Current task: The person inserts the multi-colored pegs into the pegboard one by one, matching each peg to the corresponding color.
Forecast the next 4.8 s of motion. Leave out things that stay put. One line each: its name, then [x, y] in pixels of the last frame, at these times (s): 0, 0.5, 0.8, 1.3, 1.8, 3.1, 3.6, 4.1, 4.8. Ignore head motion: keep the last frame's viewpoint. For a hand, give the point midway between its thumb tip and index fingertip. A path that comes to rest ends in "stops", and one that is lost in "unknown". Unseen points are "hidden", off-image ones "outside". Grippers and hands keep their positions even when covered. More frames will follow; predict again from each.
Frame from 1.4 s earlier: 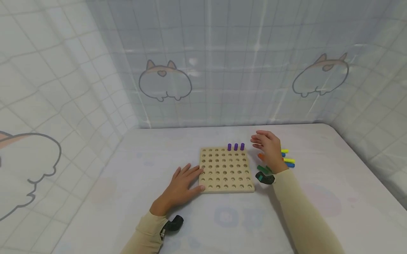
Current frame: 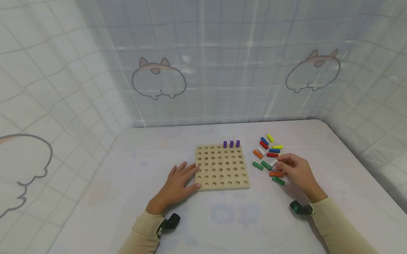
green peg: [279, 181] [279, 181] [279, 181] [276, 181] [276, 181] [273, 166] [268, 157] [261, 151] [253, 148]
right hand: [272, 162] [275, 171] [274, 174] [271, 180] [270, 182] [268, 165] [263, 154] [256, 148] [248, 145]

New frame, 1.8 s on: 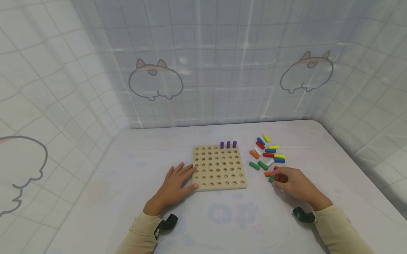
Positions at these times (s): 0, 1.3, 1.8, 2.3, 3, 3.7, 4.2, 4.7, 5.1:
green peg: [273, 181] [269, 166] [264, 157] [258, 151] [250, 148] [244, 149] [238, 148] stops
right hand: [267, 181] [265, 165] [260, 154] [253, 148] [244, 145] [239, 146] [234, 146] stops

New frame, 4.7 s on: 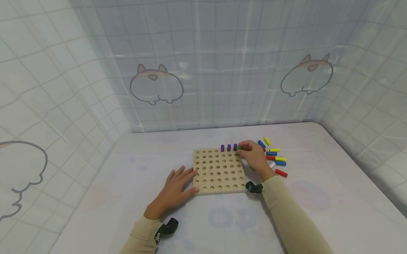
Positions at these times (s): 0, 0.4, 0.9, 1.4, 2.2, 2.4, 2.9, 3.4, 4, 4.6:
right hand: [233, 148] [233, 149] [233, 149] [233, 149] [233, 149] [233, 149] [234, 148] [245, 152] [247, 160] [248, 165]

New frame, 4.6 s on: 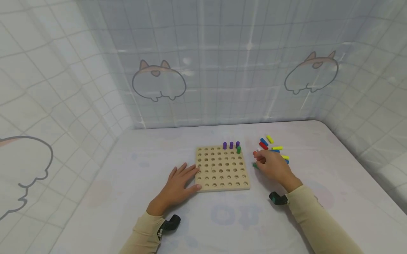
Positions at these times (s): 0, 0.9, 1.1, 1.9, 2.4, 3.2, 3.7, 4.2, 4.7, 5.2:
green peg: [256, 166] [255, 163] [254, 157] [259, 152] [258, 149] [251, 145] [246, 142] [243, 142] [239, 142] [238, 143]
right hand: [251, 163] [248, 164] [249, 158] [254, 148] [254, 145] [248, 140] [243, 139] [239, 137] [235, 138] [233, 140]

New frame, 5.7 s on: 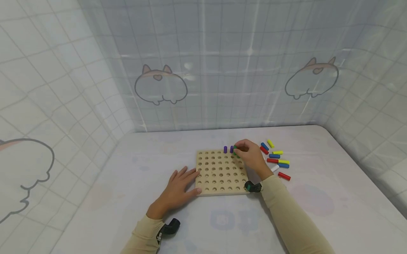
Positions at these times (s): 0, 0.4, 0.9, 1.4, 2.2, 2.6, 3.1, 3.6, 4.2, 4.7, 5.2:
right hand: [230, 149] [228, 150] [227, 152] [227, 152] [230, 149] [233, 146] [243, 148] [255, 153] [262, 162] [262, 166] [261, 170]

